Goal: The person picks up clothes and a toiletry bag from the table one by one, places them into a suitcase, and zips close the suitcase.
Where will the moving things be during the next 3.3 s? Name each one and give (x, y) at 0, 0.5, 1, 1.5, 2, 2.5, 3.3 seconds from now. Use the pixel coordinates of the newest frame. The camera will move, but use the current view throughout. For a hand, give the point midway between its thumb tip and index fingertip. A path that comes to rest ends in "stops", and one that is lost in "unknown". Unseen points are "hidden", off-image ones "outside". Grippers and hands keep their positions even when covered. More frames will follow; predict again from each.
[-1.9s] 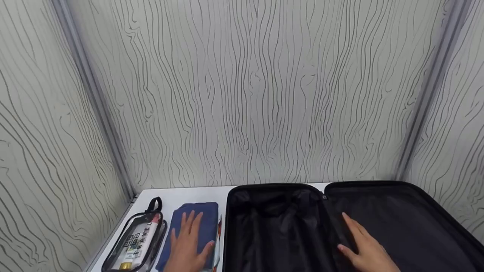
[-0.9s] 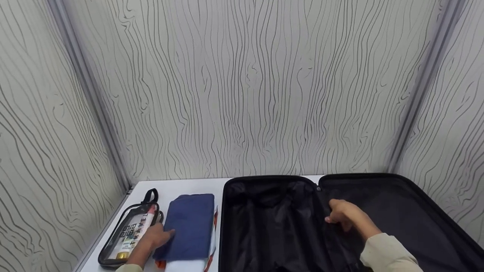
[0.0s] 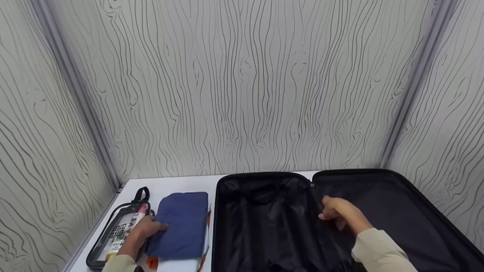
folded navy blue garment: (181, 224) (181, 224) (181, 223) (180, 224) (180, 221) (179, 209) (204, 195)
left hand: (170, 230) (172, 226) (174, 226) (171, 232) (177, 218) (177, 203) (202, 186)

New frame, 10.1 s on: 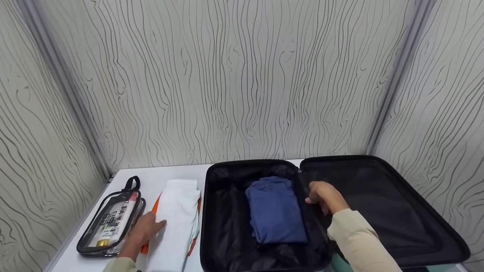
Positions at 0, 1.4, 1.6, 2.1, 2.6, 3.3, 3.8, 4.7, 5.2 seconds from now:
folded white garment: (175, 224) (174, 222) (170, 223) (166, 220) (173, 209) (199, 197) (218, 195) (250, 200) (272, 202)
left hand: (167, 228) (174, 216) (172, 213) (168, 207) (174, 195) (197, 182) (214, 179) (246, 184) (270, 187)

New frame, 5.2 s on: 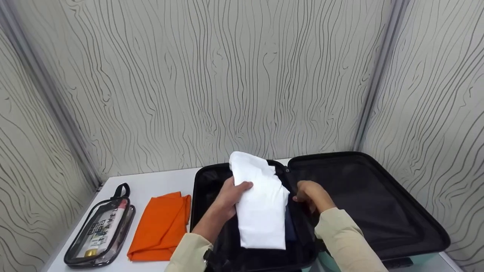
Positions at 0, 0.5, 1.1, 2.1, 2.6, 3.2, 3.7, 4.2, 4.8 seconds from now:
folded white garment: (260, 202) (269, 202) (270, 213) stops
left hand: (257, 187) (267, 189) (269, 206) (267, 226) (280, 230) (265, 216) (220, 202) (178, 218) (156, 227)

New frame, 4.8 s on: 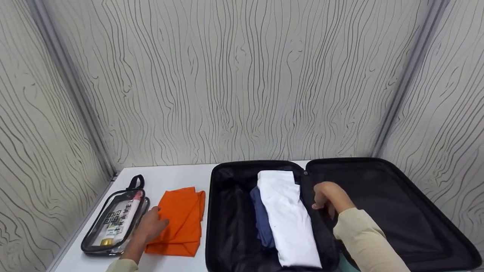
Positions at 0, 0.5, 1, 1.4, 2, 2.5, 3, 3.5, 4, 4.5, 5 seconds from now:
folded orange garment: (178, 222) (180, 222) (178, 224) (177, 226) (169, 229) (170, 221) (173, 212) (181, 201) (203, 198) (226, 196) (250, 197)
right hand: (325, 205) (325, 207) (325, 206) (324, 208) (324, 213) stops

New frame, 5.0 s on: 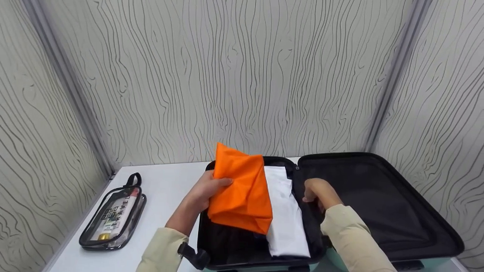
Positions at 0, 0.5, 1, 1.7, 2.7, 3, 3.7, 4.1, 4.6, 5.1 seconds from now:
folded orange garment: (241, 190) (271, 185) (276, 198) (280, 201) stops
left hand: (239, 185) (268, 181) (271, 196) (267, 192) (305, 209) (289, 197) (233, 201) (209, 207) (188, 216) (164, 222)

